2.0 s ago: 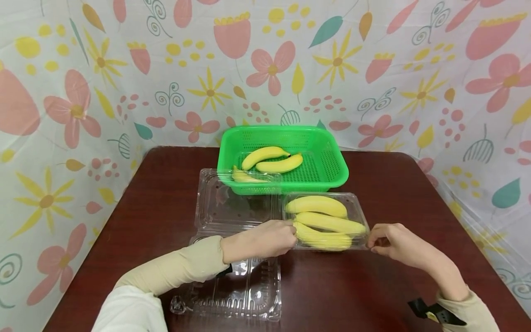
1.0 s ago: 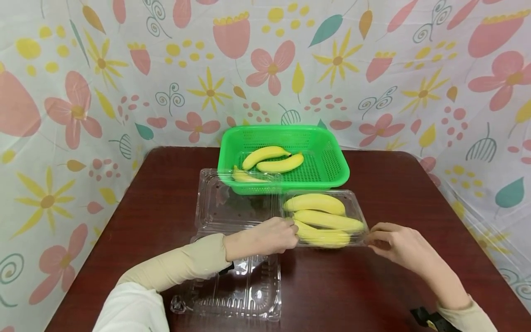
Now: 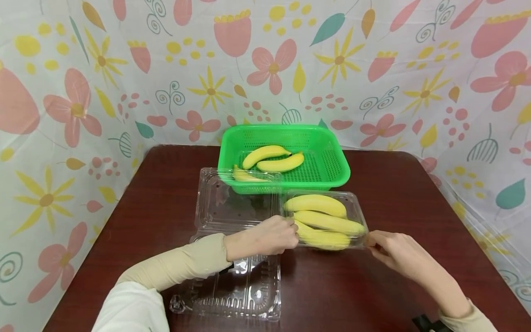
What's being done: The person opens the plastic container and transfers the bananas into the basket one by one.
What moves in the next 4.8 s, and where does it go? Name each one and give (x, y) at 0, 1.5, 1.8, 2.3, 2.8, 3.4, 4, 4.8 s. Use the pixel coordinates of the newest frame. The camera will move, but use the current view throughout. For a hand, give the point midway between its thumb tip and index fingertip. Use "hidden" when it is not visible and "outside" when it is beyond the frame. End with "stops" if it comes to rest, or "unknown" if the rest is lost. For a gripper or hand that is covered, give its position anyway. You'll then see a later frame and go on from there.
left hand: (291, 238) (292, 238) (290, 238) (289, 239) (294, 235) (299, 215) (304, 186) (301, 165)
right hand: (376, 249) (372, 240) (373, 239) (376, 236) (384, 231) (393, 208) (391, 190) (383, 178)

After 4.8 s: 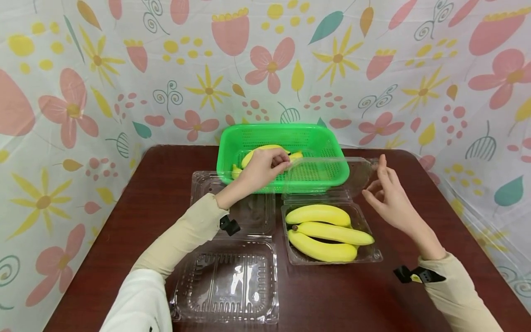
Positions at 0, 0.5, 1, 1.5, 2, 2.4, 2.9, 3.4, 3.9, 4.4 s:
left hand: (300, 165) (296, 159) (294, 158) (269, 151) (230, 139) (228, 148) (231, 153) stops
right hand: (383, 176) (373, 179) (369, 188) (351, 214) (345, 223) (342, 220) (341, 216) stops

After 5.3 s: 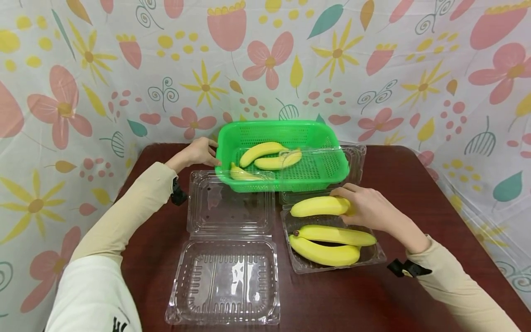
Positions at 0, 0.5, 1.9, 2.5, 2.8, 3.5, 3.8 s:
yellow banana: (321, 205) (326, 199) (333, 176) (339, 159) (344, 149) (348, 121) (343, 117)
right hand: (345, 208) (349, 202) (357, 180) (363, 164) (368, 155) (371, 127) (366, 122)

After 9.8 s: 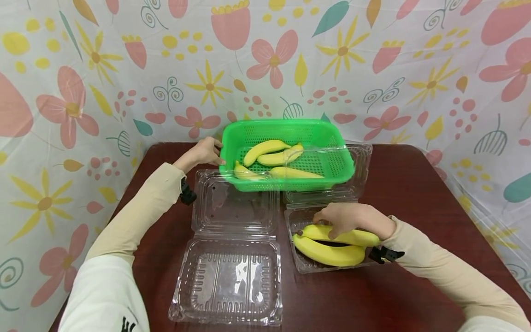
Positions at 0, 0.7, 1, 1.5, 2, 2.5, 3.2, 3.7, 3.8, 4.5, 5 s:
yellow banana: (341, 235) (341, 235) (342, 238) (342, 235) (342, 229) (343, 220) (341, 209) (339, 200) (338, 198) (329, 186) (322, 175)
right hand: (329, 230) (328, 232) (330, 236) (330, 233) (334, 225) (334, 215) (332, 202) (332, 191) (330, 189) (326, 176) (323, 163)

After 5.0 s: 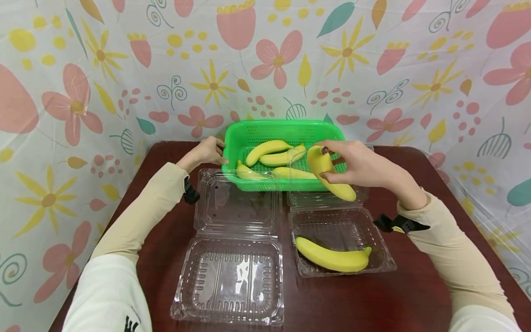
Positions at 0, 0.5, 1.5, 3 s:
yellow banana: (326, 175) (323, 164) (326, 117) (320, 137)
right hand: (327, 163) (327, 152) (338, 111) (319, 120)

